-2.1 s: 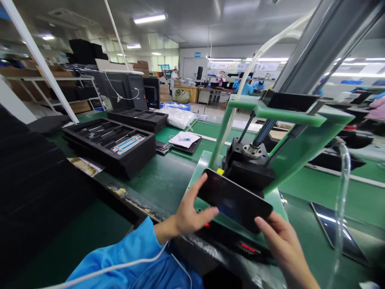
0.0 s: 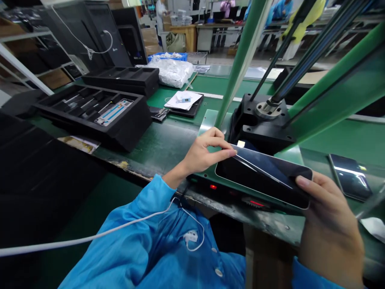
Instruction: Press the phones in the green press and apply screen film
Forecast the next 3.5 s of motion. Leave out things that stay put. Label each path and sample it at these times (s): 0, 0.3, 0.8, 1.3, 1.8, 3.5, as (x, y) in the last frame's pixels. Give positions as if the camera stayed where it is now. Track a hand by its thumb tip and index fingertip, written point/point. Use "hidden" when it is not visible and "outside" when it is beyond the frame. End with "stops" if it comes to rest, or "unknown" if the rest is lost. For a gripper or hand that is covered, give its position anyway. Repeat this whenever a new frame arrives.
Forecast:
white-edged phone with yellow-tabbed film: (262, 177) (264, 176) (264, 174) (264, 172) (264, 171) (81, 57)
left hand: (238, 152)/(235, 153) (236, 153)/(233, 155) (235, 153)/(233, 155) (235, 152)/(233, 154) (234, 151)/(234, 153) (83, 58)/(82, 56)
right hand: (293, 177)/(286, 176) (294, 175)/(287, 172) (297, 174)/(292, 172) (299, 173)/(286, 172) (301, 174)/(287, 172) unknown

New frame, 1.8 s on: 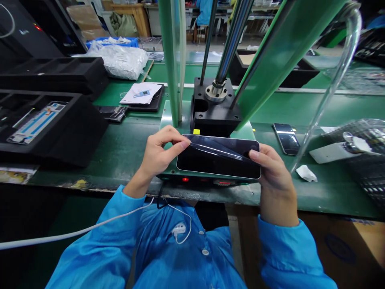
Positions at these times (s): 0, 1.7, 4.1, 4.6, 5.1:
white-edged phone with yellow-tabbed film: (218, 157) outside hidden hidden hidden
blue-edged phone with black screen: (286, 138) hidden (289, 133) (281, 131) (282, 131)
left hand: (189, 143)/(190, 145) outside unknown

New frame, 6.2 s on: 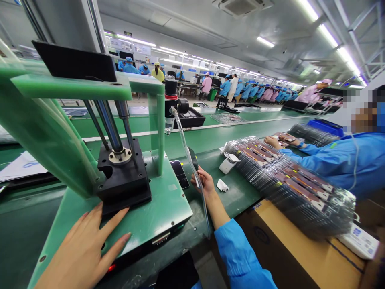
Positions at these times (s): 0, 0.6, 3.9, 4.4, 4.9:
white-edged phone with yellow-tabbed film: hidden hidden hidden (122, 185) outside
left hand: (122, 240)/(126, 213) (123, 237)/(123, 210) (135, 230)/(126, 203) (130, 193)/(132, 183) unknown

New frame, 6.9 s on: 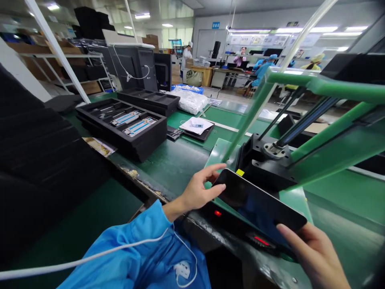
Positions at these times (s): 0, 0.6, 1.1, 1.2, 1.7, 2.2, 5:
white-edged phone with yellow-tabbed film: (257, 206) (258, 211) (262, 206) (263, 207) (267, 205) (263, 209) (114, 107)
left hand: (224, 191)/(222, 166) (224, 194)/(238, 200) (220, 194)/(239, 204) (219, 193)/(239, 204) (228, 210)/(245, 214) (249, 197)/(255, 196) (117, 107)/(123, 105)

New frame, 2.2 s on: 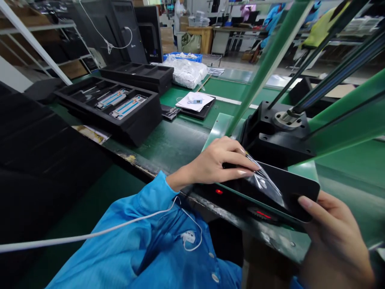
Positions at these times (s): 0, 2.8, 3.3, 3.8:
white-edged phone with yellow-tabbed film: (271, 187) (93, 86) (96, 93) (79, 87)
left hand: (254, 175)/(262, 173) (97, 85)/(104, 82) (108, 92)/(109, 89) (110, 77)/(114, 69)

